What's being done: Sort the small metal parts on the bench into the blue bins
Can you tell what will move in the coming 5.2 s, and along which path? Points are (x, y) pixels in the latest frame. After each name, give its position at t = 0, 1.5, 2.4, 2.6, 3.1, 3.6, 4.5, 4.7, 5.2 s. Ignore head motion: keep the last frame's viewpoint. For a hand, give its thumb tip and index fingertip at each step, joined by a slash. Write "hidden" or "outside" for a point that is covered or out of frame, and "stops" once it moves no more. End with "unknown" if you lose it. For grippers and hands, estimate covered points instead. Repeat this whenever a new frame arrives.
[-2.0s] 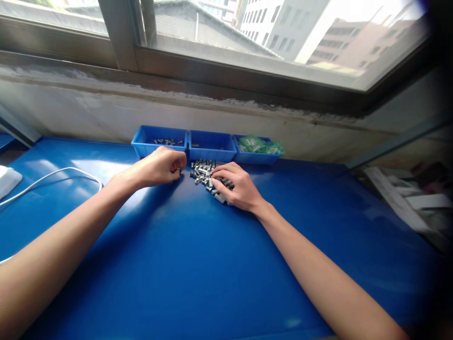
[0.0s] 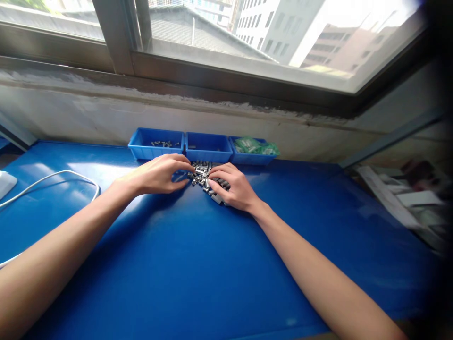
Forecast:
small metal part: hidden (189, 169) (186, 145) (171, 135) hidden hidden hidden hidden hidden
small metal part: hidden hidden hidden hidden hidden (189, 175) (190, 165) (183, 152) (186, 156)
left hand: (187, 181)/(196, 173) (183, 171)/(191, 167) (186, 145)/(178, 155) (173, 135)/(167, 139) (172, 144)/(174, 140) (188, 177)/(191, 176) (191, 164)/(191, 164) (186, 155)/(181, 156) (185, 159)/(187, 156)

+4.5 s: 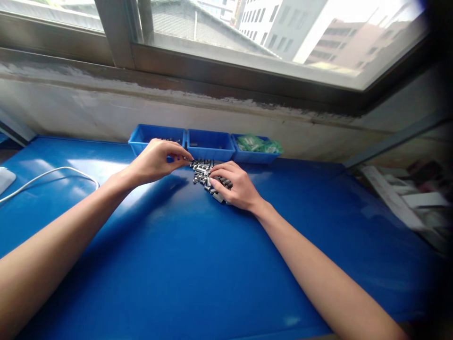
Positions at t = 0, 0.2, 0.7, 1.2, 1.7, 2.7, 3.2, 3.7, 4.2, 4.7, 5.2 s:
small metal part: (191, 162) (185, 150) (187, 153) (158, 132) hidden hidden hidden hidden hidden hidden hidden
small metal part: hidden hidden hidden hidden hidden (191, 162) (196, 163) (171, 135) hidden hidden hidden
left hand: (192, 161)/(193, 162) (188, 153)/(183, 153) (187, 156)/(188, 154) (160, 134)/(163, 132) (185, 168)/(191, 167) (191, 163)/(198, 157) (198, 162)/(196, 163) (172, 135)/(170, 137) (163, 137)/(163, 140) (191, 169)/(195, 166) (191, 168)/(193, 168)

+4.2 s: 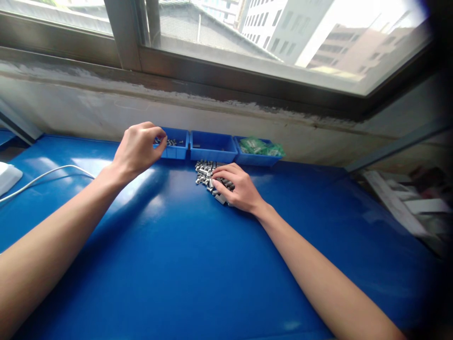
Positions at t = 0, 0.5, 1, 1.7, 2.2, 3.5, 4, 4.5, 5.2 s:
small metal part: hidden hidden (196, 167) (195, 161) (167, 133) hidden hidden hidden hidden
small metal part: hidden hidden hidden hidden hidden (198, 173) (192, 154) (158, 126) hidden
left hand: (167, 139)/(167, 141) (195, 171)/(198, 168) (194, 170)/(195, 169) (200, 161)/(196, 161) (169, 127)/(163, 118) (199, 174)/(197, 175) (200, 151)/(191, 158) (157, 123)/(154, 121) (200, 184)/(202, 180)

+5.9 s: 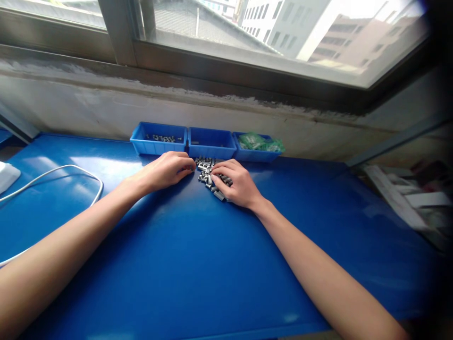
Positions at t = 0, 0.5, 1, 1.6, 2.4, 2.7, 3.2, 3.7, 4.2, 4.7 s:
small metal part: (195, 166) (196, 158) (186, 142) (178, 136) hidden hidden hidden hidden hidden hidden
small metal part: hidden hidden hidden hidden hidden (197, 168) (195, 165) (190, 153) hidden hidden
left hand: (192, 170)/(195, 172) (200, 162)/(200, 154) (193, 137)/(188, 144) (182, 135)/(180, 138) (198, 173)/(201, 172) (197, 171)/(198, 172) (195, 169)/(194, 166) (194, 150)/(186, 150) (180, 143)/(175, 125) (202, 180)/(205, 181)

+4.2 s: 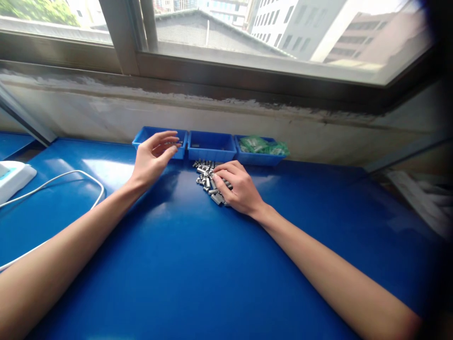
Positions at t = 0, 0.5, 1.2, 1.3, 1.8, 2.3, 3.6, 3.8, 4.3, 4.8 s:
small metal part: hidden (199, 180) (191, 161) (191, 160) (167, 142) hidden hidden hidden hidden hidden
small metal part: hidden hidden hidden hidden hidden (206, 182) (185, 156) (171, 145) hidden hidden
left hand: (177, 146)/(174, 129) (199, 183)/(203, 184) (198, 156)/(189, 170) (200, 159)/(192, 166) (165, 138)/(162, 130) (205, 189)/(209, 185) (186, 151)/(185, 149) (174, 140)/(171, 141) (202, 184)/(204, 174) (200, 181)/(201, 181)

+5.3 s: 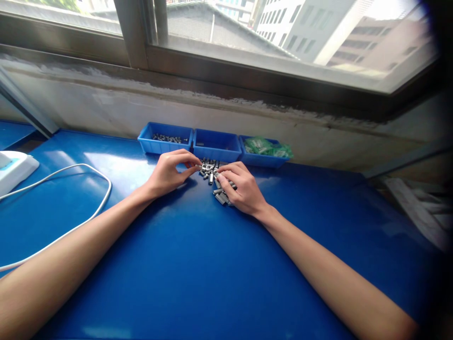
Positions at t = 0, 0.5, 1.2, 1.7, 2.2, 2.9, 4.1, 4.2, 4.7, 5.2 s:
small metal part: (200, 165) (170, 139) hidden hidden hidden hidden hidden hidden hidden hidden
small metal part: hidden hidden (204, 175) (200, 166) (199, 163) (168, 137) hidden hidden hidden hidden
small metal part: hidden hidden hidden hidden hidden hidden (202, 170) (202, 170) (191, 155) (190, 150)
left hand: (201, 167)/(202, 167) (172, 130)/(169, 133) (202, 179)/(206, 178) (201, 167)/(204, 163) (203, 164)/(201, 163) (167, 127)/(160, 118) (201, 172)/(203, 169) (202, 173)/(201, 171) (196, 157)/(192, 153) (191, 144)/(188, 145)

